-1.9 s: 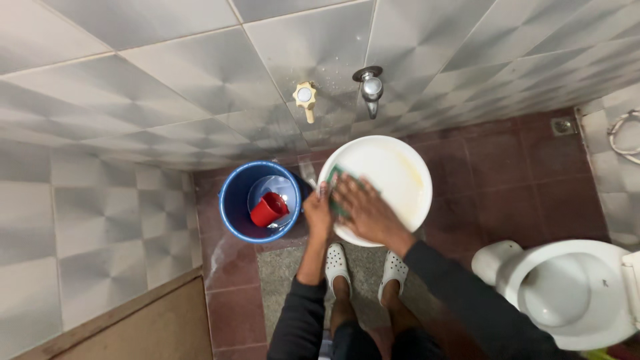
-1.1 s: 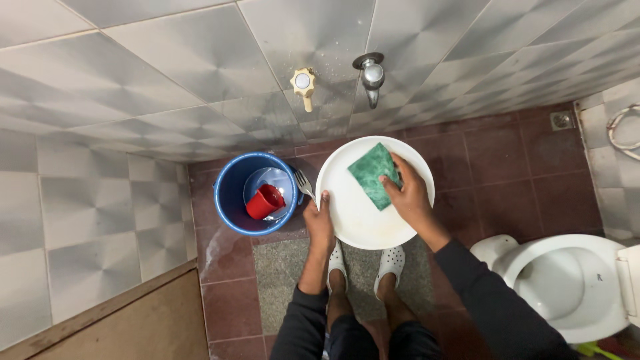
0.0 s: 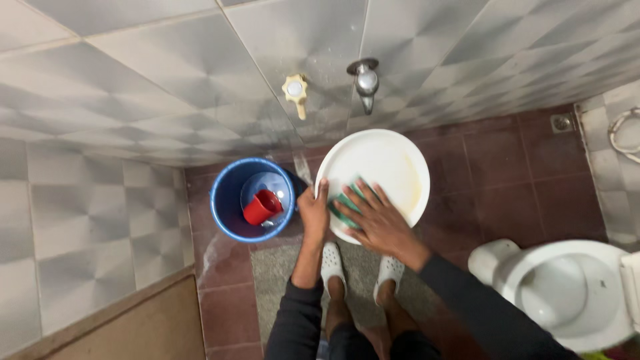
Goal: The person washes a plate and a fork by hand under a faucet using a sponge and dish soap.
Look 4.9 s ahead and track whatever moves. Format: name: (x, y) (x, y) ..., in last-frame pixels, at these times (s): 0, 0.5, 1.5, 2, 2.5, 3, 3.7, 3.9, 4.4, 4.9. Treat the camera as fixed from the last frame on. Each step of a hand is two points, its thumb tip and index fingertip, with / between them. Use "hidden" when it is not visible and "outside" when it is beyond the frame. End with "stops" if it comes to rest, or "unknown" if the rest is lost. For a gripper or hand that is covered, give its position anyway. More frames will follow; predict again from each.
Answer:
white round plate: (373, 186) (360, 188) (367, 187) (355, 189) (364, 194) (348, 178) (347, 195) (360, 212) (348, 204) (356, 206)
green scouring sponge: (350, 204) (362, 208) (338, 172) (331, 203) (359, 188) (374, 181) (376, 157) (349, 169) (383, 176) (360, 160)
metal fork: (304, 173) (293, 182) (308, 185) (287, 188) (300, 194) (291, 195) (286, 197) (303, 193) (292, 187) (292, 195)
left hand: (328, 180)/(334, 189) (313, 186)/(321, 193) (331, 191)/(332, 196) (310, 189)/(319, 193) (315, 196)/(323, 203) (314, 197)/(319, 198) (308, 208)/(310, 207) (322, 212)/(325, 210) (310, 205)/(312, 202) (323, 213)/(324, 208)
right hand: (345, 227)/(339, 194) (361, 232)/(347, 209) (333, 190)/(334, 157) (329, 228)/(321, 195) (344, 205)/(347, 168) (359, 190)/(375, 160) (379, 164)/(381, 145) (357, 167)/(347, 155) (381, 175)/(385, 163) (373, 168)/(370, 158)

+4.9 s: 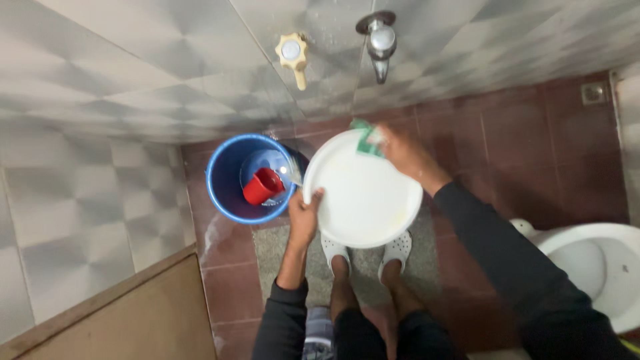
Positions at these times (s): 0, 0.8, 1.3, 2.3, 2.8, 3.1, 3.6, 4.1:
white round plate: (363, 188) (362, 205) (350, 161) (357, 166) (360, 172) (365, 169) (347, 175) (345, 175)
green scouring sponge: (368, 138) (340, 165) (395, 167) (347, 175) (361, 192) (339, 177) (338, 211) (398, 206)
metal fork: (295, 175) (309, 159) (285, 165) (293, 168) (293, 165) (300, 165) (283, 169) (283, 173)
left hand: (327, 195)/(328, 189) (329, 181)/(329, 175) (304, 172)/(300, 167) (315, 173)/(322, 176) (306, 173)/(319, 181) (322, 175)/(329, 188) (296, 178)/(312, 184) (291, 180)/(307, 180)
right hand: (382, 148)/(380, 137) (347, 165)/(340, 147) (393, 161)/(396, 151) (341, 169)/(357, 135) (349, 214)/(340, 179) (336, 185)/(341, 151) (331, 231)/(319, 197) (388, 218)/(373, 205)

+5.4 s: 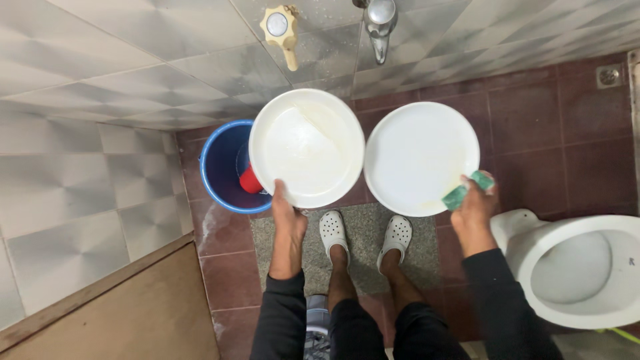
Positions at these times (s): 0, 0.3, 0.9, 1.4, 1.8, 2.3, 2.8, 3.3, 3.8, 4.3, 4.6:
white round plate: (422, 159) (389, 173) (426, 140) (347, 158) (351, 154) (365, 172) (367, 177) (370, 165) (376, 143) (368, 139) (373, 143)
white round plate with yellowish stains: (307, 148) (353, 151) (326, 145) (356, 145) (360, 147) (369, 166) (376, 166) (383, 161) (395, 173) (393, 165) (379, 165)
green scouring sponge: (466, 190) (437, 194) (467, 173) (364, 205) (379, 185) (416, 170) (408, 183) (409, 182) (375, 187) stops
metal fork: hidden hidden hidden hidden hidden (302, 167) (310, 163) (305, 175) (320, 175) (300, 178) (304, 179)
left hand: (276, 185)/(284, 182) (311, 172)/(326, 171) (305, 179)/(309, 174) (328, 183)/(331, 169) (327, 178)/(330, 165) (330, 182)/(323, 169) (338, 178)/(335, 166) (302, 184)/(322, 173) (343, 180)/(350, 187) (332, 181)/(333, 175) (339, 178)/(313, 159)
right hand: (463, 180)/(479, 173) (433, 183)/(445, 174) (463, 173)/(470, 165) (359, 230)/(353, 223) (370, 190)/(366, 170) (435, 142)/(417, 131) (396, 169)/(420, 148) (399, 164)/(422, 144) (358, 175)/(365, 144) (430, 159)/(462, 131) (403, 170)/(432, 141)

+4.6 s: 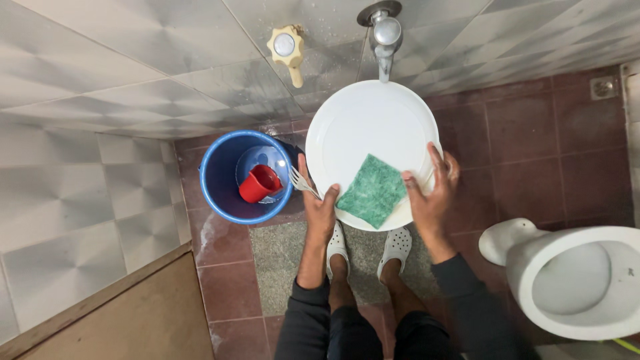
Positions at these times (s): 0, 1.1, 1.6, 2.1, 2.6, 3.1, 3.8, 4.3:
white round plate: (372, 148) (387, 179) (381, 183) (379, 178) (375, 177) (359, 169) (367, 162) (379, 162)
white round plate with yellowish stains: (378, 170) (387, 191) (384, 194) (380, 189) (375, 189) (361, 179) (379, 180) (385, 191)
green scouring sponge: (372, 191) (361, 151) (340, 165) (360, 143) (380, 142) (393, 143) (365, 203) (388, 194)
metal fork: (303, 184) (316, 174) (317, 173) (318, 170) (308, 171) (286, 170) (287, 159) (295, 144)
left hand: (338, 184)/(312, 164) (357, 192)/(355, 180) (354, 190)/(350, 176) (352, 195)/(349, 185) (345, 194)/(342, 177) (327, 182)/(322, 163) (329, 173)/(326, 158) (341, 173)/(335, 154)
right hand: (402, 175)/(430, 147) (350, 173)/(355, 135) (334, 187)/(336, 154) (344, 163)/(354, 130) (363, 156)/(379, 120) (382, 163)/(392, 126) (347, 232)/(343, 195) (412, 178)/(438, 126)

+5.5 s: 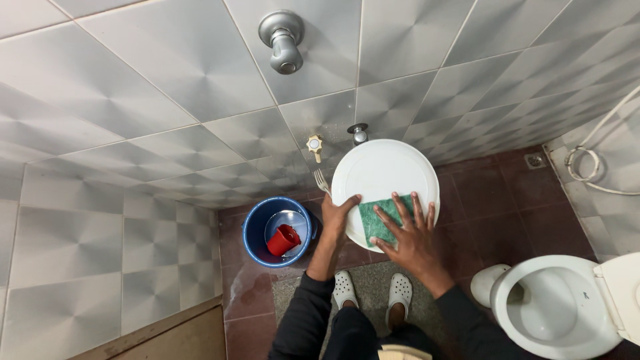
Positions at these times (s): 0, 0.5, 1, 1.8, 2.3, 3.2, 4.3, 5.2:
white round plate: (385, 193) (383, 192) (392, 207) (375, 210) (369, 205) (423, 177) hidden hidden
white round plate with yellowish stains: (387, 201) (385, 203) (393, 224) (376, 224) (374, 224) (331, 174) (382, 203) (392, 204)
green scouring sponge: (386, 220) (386, 206) (354, 188) (377, 175) (400, 183) (405, 224) (400, 166) (365, 200)
metal fork: (323, 184) (319, 182) (319, 184) (318, 186) (313, 187) (276, 190) (332, 188) (339, 177)
left hand: (357, 197)/(347, 184) (355, 197)/(345, 182) (366, 205)/(355, 189) (352, 214)/(340, 193) (346, 210)/(337, 192) (288, 193)/(299, 187) (348, 206)/(350, 199) (351, 202)/(355, 192)
right hand: (374, 242)/(376, 210) (378, 241)/(369, 212) (355, 211)/(344, 191) (373, 198)/(372, 171) (388, 198)/(403, 169) (417, 219)/(410, 218) (410, 183)/(405, 162) (360, 217)/(357, 187)

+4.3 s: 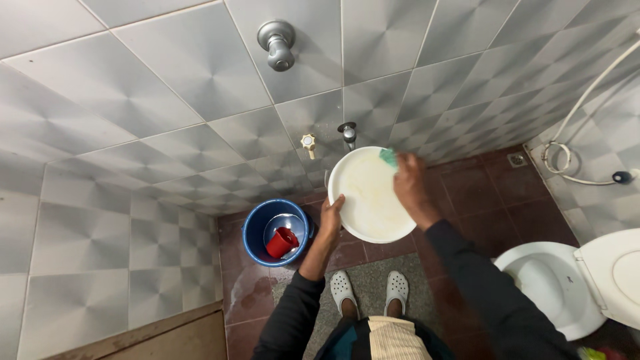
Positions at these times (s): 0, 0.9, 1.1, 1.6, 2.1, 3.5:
white round plate with yellowish stains: (374, 195) (383, 193) (380, 196) (382, 194) (367, 184) (360, 171)
green scouring sponge: (390, 158) (357, 189) (377, 171) (358, 182) (352, 203) (329, 178)
metal fork: (327, 182) (333, 170) (329, 172) (331, 168) (314, 166) (305, 169)
left hand: (342, 198)/(344, 193) (345, 192)/(349, 184) (340, 188)/(346, 181) (341, 187)/(347, 179) (327, 180)/(332, 176) (330, 190)/(330, 180)
right hand: (400, 174)/(394, 155) (353, 206)/(349, 177) (370, 195)/(368, 164) (361, 189)/(362, 158) (350, 219)/(336, 197) (334, 193)/(323, 166)

